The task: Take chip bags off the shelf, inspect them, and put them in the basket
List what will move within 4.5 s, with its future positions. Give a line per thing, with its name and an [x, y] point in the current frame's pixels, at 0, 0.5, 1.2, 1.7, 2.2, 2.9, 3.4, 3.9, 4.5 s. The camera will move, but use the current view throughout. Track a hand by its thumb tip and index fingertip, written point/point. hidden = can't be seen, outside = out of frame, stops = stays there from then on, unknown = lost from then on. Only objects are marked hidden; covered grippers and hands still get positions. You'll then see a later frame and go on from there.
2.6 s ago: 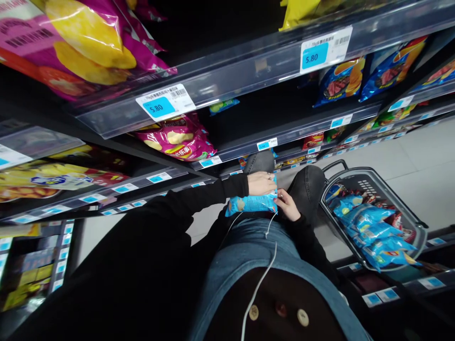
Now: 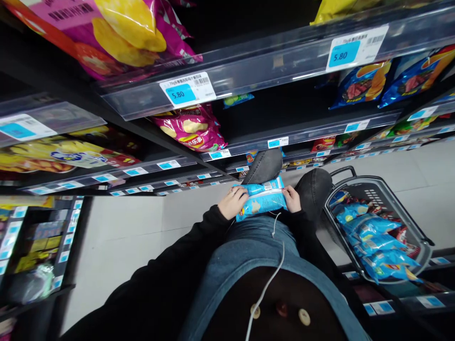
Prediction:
light blue Lay's chip bag: [260, 199] [260, 200] [262, 199] [263, 199] [266, 195] [264, 194] [264, 185] [286, 183] [297, 183]
left hand: [248, 199]/[249, 198] [243, 200]/[243, 198] [242, 194]/[245, 197] [244, 201]/[242, 200] [251, 198]/[252, 196] [240, 193]/[239, 189] [248, 181]/[247, 182] [269, 170]/[262, 168] [288, 154]/[280, 163]
right hand: [283, 190]/[284, 194] [283, 189]/[284, 195] [285, 189]/[286, 194] [286, 189]/[287, 194] [288, 187]/[288, 192] [289, 186]/[288, 190] [305, 185]/[300, 188] [341, 202]/[335, 205] [336, 217]/[328, 220]

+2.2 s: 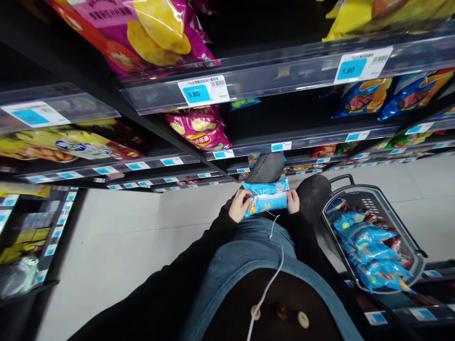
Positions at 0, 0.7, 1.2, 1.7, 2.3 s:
light blue Lay's chip bag: [266, 197] [264, 196] [265, 187] [288, 186] [298, 187]
left hand: [252, 199]/[253, 197] [242, 193]/[241, 190] [250, 182]/[249, 183] [272, 172]/[265, 170] [292, 158]/[283, 166]
right hand: [288, 190]/[288, 196] [290, 189]/[288, 194] [306, 189]/[301, 192] [341, 207]/[335, 210] [335, 221]/[327, 224]

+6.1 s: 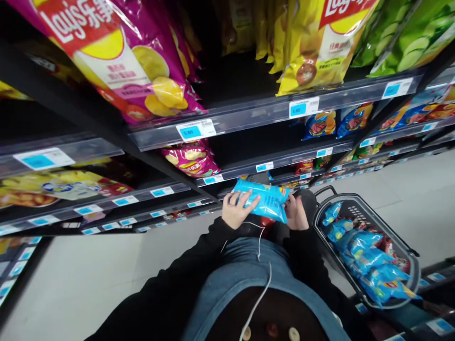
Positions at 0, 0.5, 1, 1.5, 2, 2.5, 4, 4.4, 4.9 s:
light blue Lay's chip bag: [262, 200] [260, 207] [267, 204] [266, 203] [263, 202] [268, 201] [265, 209] [264, 208] [266, 212]
left hand: [247, 204]/[258, 197] [246, 211]/[244, 196] [271, 215]/[273, 196] [266, 204]/[272, 200] [274, 210]/[273, 200] [275, 207]/[272, 186] [272, 213]/[268, 190] [268, 198]/[264, 195] [269, 200]/[268, 200]
right hand: [294, 195]/[282, 192] [274, 207]/[279, 198] [273, 212]/[279, 194] [281, 207]/[281, 195] [283, 204]/[281, 204] [283, 202]/[282, 205] [281, 206]/[281, 209] [280, 204]/[282, 205] [281, 194]/[277, 197]

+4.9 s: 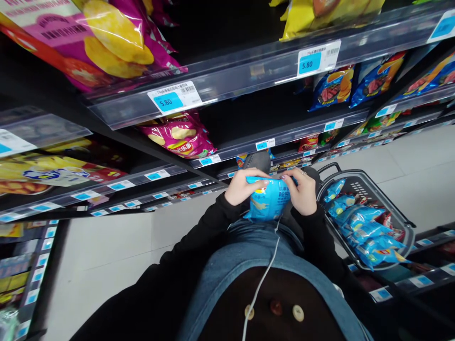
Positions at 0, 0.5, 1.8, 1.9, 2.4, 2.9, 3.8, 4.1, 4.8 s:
light blue Lay's chip bag: [268, 197] [269, 199] [261, 193] [260, 191] [243, 192] [249, 195] [274, 207] [267, 196] [253, 175]
left hand: [270, 182]/[269, 182] [269, 186]/[267, 187] [259, 186]/[257, 188] [256, 186]/[254, 187] [225, 186]/[222, 187] [238, 196]/[245, 191] [252, 173]/[257, 158] [212, 178]/[220, 189] [258, 177]/[259, 171]
right hand: [284, 176]/[279, 178] [277, 177]/[277, 176] [267, 180]/[264, 183] [261, 182]/[262, 185] [267, 194]/[267, 192] [266, 200]/[267, 197] [305, 199]/[303, 200] unknown

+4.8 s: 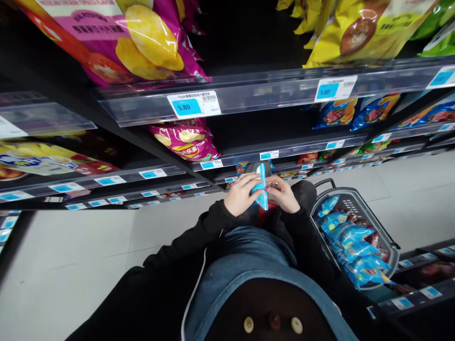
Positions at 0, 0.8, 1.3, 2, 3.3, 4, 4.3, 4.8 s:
light blue Lay's chip bag: [259, 187] [263, 193] [266, 195] [269, 201] [266, 202] [264, 202] stops
left hand: [263, 190]/[265, 184] [270, 185]/[269, 185] [270, 195]/[270, 194] [276, 199]/[274, 196] [256, 199]/[255, 201] [250, 203]/[250, 202] [251, 199]/[251, 200] [246, 195]/[247, 195]
right hand: [266, 188]/[266, 185] [273, 193]/[276, 197] [283, 192]/[282, 199] [289, 198]/[290, 206] [290, 199]/[289, 204] [288, 198]/[286, 203] stops

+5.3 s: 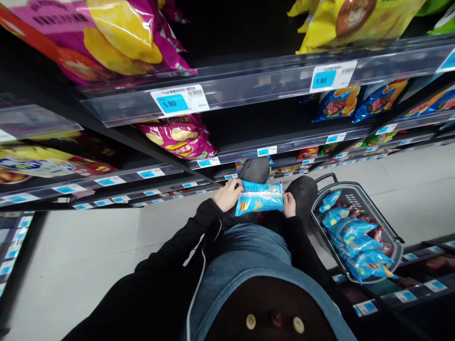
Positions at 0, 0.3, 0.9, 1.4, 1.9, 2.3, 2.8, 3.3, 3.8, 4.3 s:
light blue Lay's chip bag: [260, 198] [262, 201] [259, 201] [260, 203] [255, 199] [258, 197] [261, 200] [255, 215] [254, 220] [251, 210]
left hand: [240, 192]/[242, 192] [243, 196]/[246, 196] [240, 196]/[241, 195] [241, 198]/[247, 199] [235, 194]/[236, 193] [241, 195]/[235, 203] [243, 199]/[235, 206] [260, 212]/[242, 218] [263, 206]/[244, 212] [243, 191]/[228, 204]
right hand: [284, 193]/[283, 198] [284, 193]/[284, 199] [281, 193]/[281, 198] [279, 194]/[280, 199] [278, 195]/[278, 199] [282, 194]/[281, 199] [286, 194]/[284, 199] [270, 207]/[265, 200] [262, 198]/[266, 203] [263, 228]/[263, 199]

